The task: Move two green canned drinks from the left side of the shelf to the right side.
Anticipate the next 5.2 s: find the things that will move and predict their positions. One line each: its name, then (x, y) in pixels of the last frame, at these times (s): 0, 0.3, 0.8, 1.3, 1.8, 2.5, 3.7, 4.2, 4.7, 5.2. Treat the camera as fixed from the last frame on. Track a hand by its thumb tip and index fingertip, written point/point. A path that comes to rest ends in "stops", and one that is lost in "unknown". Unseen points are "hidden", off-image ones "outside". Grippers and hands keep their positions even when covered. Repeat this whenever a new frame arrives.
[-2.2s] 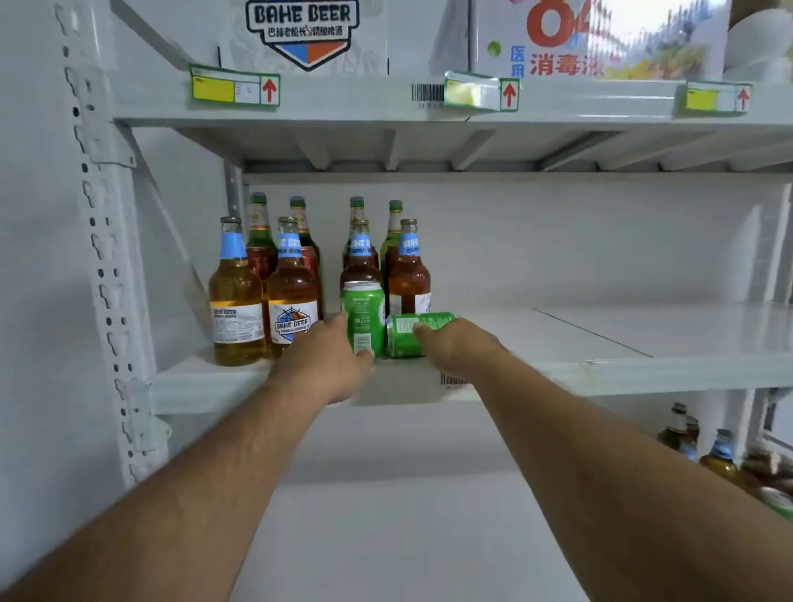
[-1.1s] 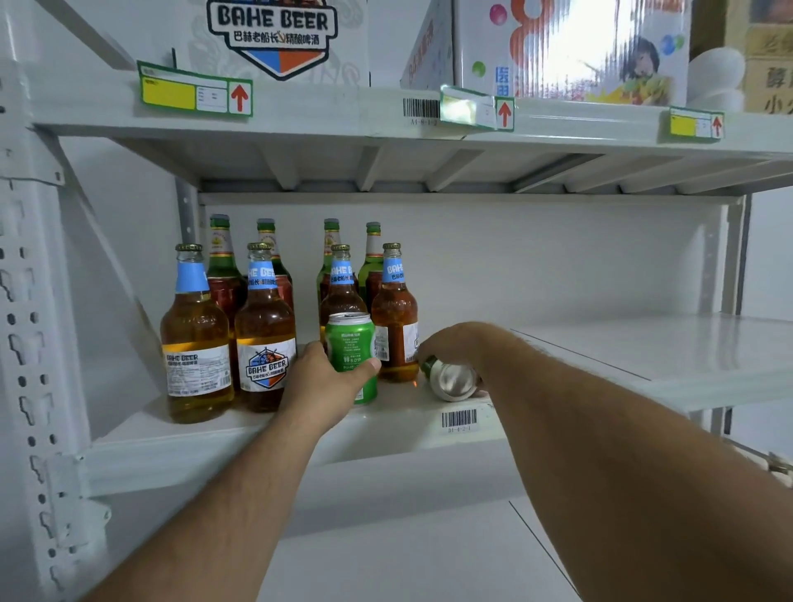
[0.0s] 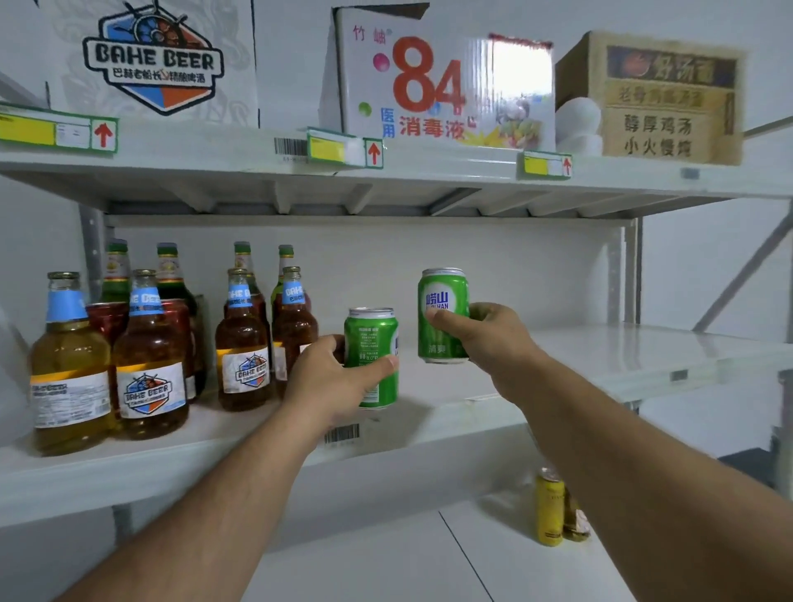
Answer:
green drink can: (372, 357) (483, 354) (599, 345) (624, 325) (675, 314) (682, 304) (640, 293) (640, 300) (651, 300) (653, 305)
green drink can: (444, 315) (582, 317) (727, 315) (723, 297) (785, 287) (777, 280) (692, 284) (679, 295) (702, 290) (702, 290)
left hand: (395, 359)/(371, 348) (506, 358)/(480, 351) (624, 349)/(590, 342) (644, 328)/(618, 323) (692, 317)/(666, 314) (694, 304)/(673, 303) (644, 296)/(628, 294) (643, 304)/(628, 301) (653, 305)/(637, 302) (659, 310)/(639, 307)
right hand: (426, 310)/(437, 318) (544, 313)/(546, 317) (666, 310)/(666, 313) (678, 294)/(679, 297) (721, 288)/(712, 289) (713, 282)/(706, 284) (639, 294)/(638, 294) (629, 309)/(629, 306) (659, 306)/(652, 305) (668, 307)/(662, 305)

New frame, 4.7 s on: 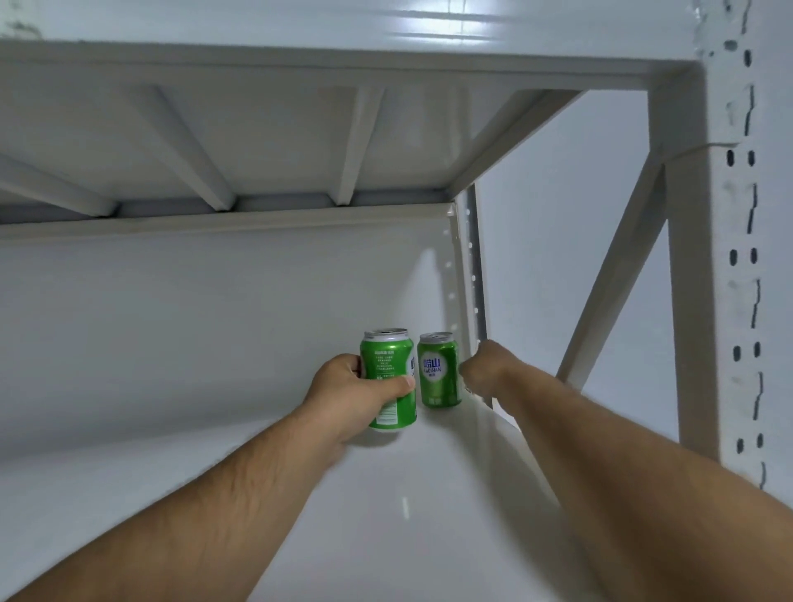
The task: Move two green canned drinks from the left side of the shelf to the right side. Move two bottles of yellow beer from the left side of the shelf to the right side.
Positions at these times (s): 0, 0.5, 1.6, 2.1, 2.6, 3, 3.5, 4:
green drink can: (389, 379) (432, 378) (446, 381) stops
left hand: (411, 383)/(390, 375) (458, 385)/(431, 375) (481, 415)/(458, 408) (356, 443)/(327, 394) outside unknown
right hand: (470, 373)/(473, 368) (481, 377)/(481, 370) (485, 411)/(482, 389) (485, 431)/(483, 429) outside unknown

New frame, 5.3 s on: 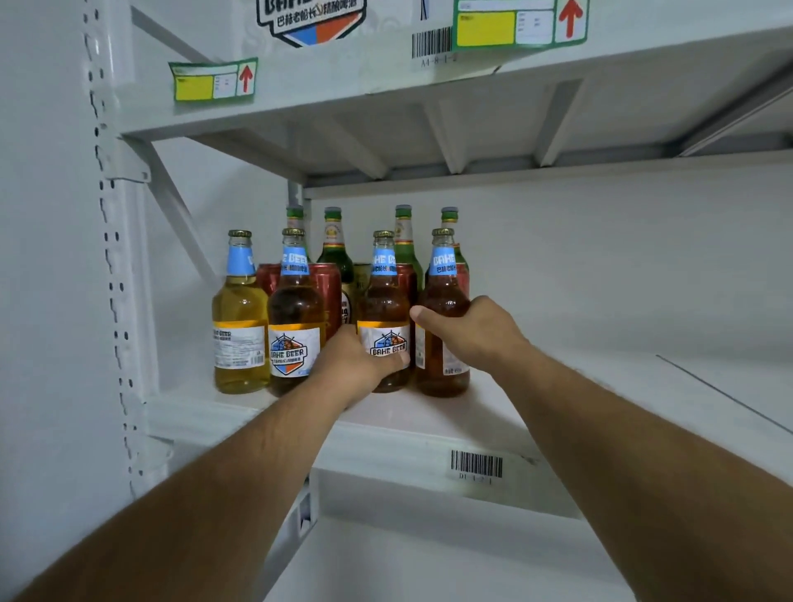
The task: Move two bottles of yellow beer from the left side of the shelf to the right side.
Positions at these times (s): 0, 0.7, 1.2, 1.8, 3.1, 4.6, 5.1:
yellow beer bottle with blue neck label: (384, 318) (407, 303) (612, 321) outside outside outside outside
yellow beer bottle with blue neck label: (442, 320) (502, 278) outside outside outside outside outside
left hand: (409, 356)/(381, 339) (434, 344)/(411, 325) (664, 394)/(604, 358) outside outside outside outside
right hand: (416, 303)/(443, 308) (473, 253)/(518, 267) (768, 252)/outside outside outside outside outside

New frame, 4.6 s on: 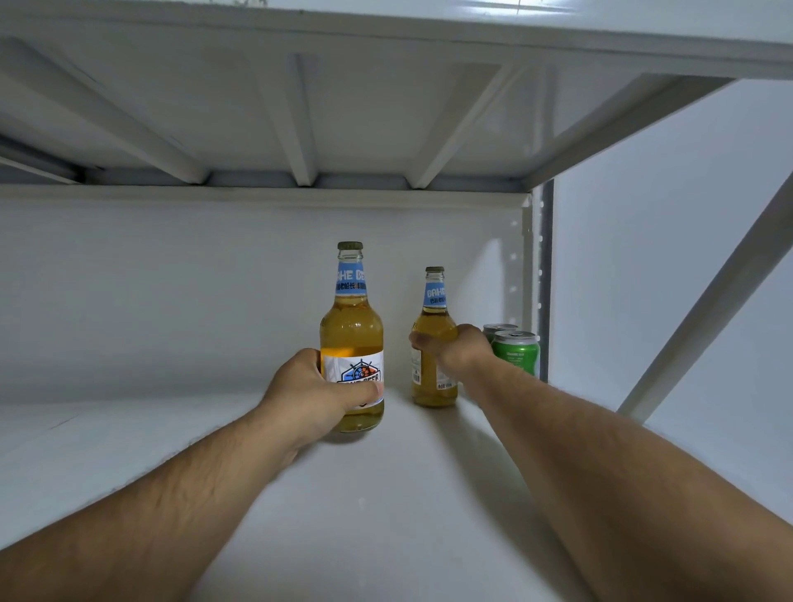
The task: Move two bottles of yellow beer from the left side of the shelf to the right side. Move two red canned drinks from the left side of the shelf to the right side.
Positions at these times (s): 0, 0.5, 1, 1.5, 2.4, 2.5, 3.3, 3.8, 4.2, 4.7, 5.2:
yellow beer bottle with blue neck label: (352, 345) (363, 347) (423, 345) (437, 359) (426, 344) stops
yellow beer bottle with blue neck label: (434, 344) (429, 322) stops
left hand: (386, 387)/(357, 366) (395, 392)/(368, 369) (454, 387)/(419, 360) (468, 405)/(433, 376) (377, 398)/(331, 341) (317, 408)/(285, 347) unknown
right hand: (410, 332)/(439, 340) (418, 321)/(444, 329) (467, 297)/(490, 274) (482, 307)/(496, 286) (422, 320)/(435, 283) (343, 341)/(368, 284) unknown

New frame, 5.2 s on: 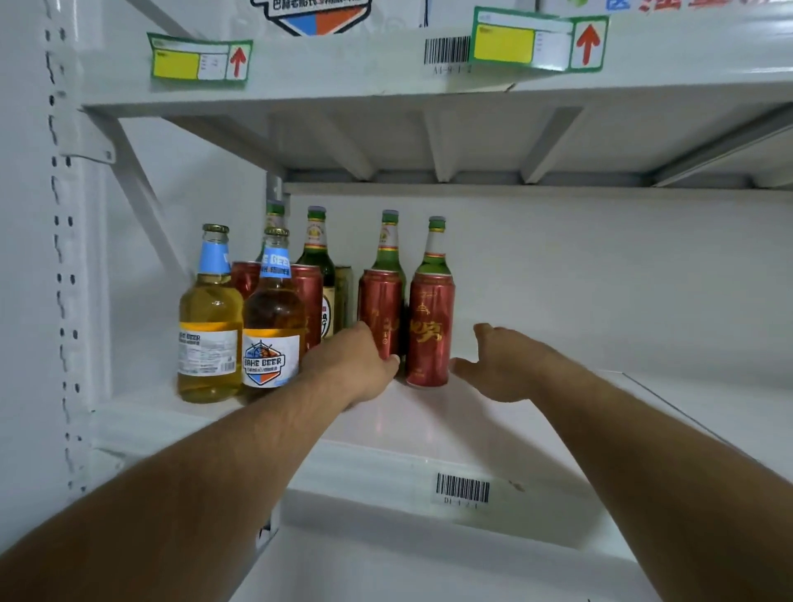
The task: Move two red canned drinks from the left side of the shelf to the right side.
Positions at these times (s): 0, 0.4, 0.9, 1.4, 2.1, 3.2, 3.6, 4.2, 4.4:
tall red drink can: (380, 320) (379, 325) (386, 327) (480, 343) outside outside outside outside outside
tall red drink can: (430, 330) (430, 330) (442, 321) (590, 325) outside outside outside outside outside
left hand: (400, 354)/(374, 342) (408, 336)/(378, 315) (415, 336)/(396, 318) (519, 360)/(495, 335) outside outside outside outside outside
right hand: (449, 359)/(478, 335) (410, 307)/(433, 307) (422, 294)/(447, 297) (562, 280)/(595, 290) outside outside outside outside outside

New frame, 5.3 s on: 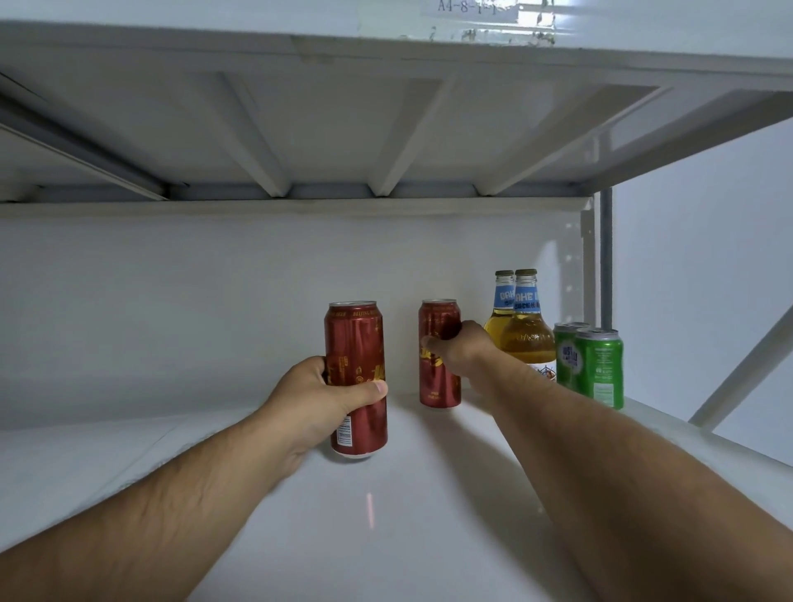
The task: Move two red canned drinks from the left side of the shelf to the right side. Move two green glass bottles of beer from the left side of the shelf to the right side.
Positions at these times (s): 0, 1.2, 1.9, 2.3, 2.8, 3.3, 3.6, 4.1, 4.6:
tall red drink can: (356, 379) (453, 366) (450, 365) (446, 363) (446, 363) hidden hidden hidden hidden
tall red drink can: (440, 353) hidden hidden hidden (380, 400) hidden hidden hidden hidden
left hand: (385, 391)/(369, 373) (488, 383)/(458, 362) (481, 375)/(448, 359) (415, 408)/(373, 344) outside unknown
right hand: (422, 339)/(440, 339) (492, 370)/(498, 357) (488, 380)/(496, 370) (439, 376)/(445, 363) outside unknown

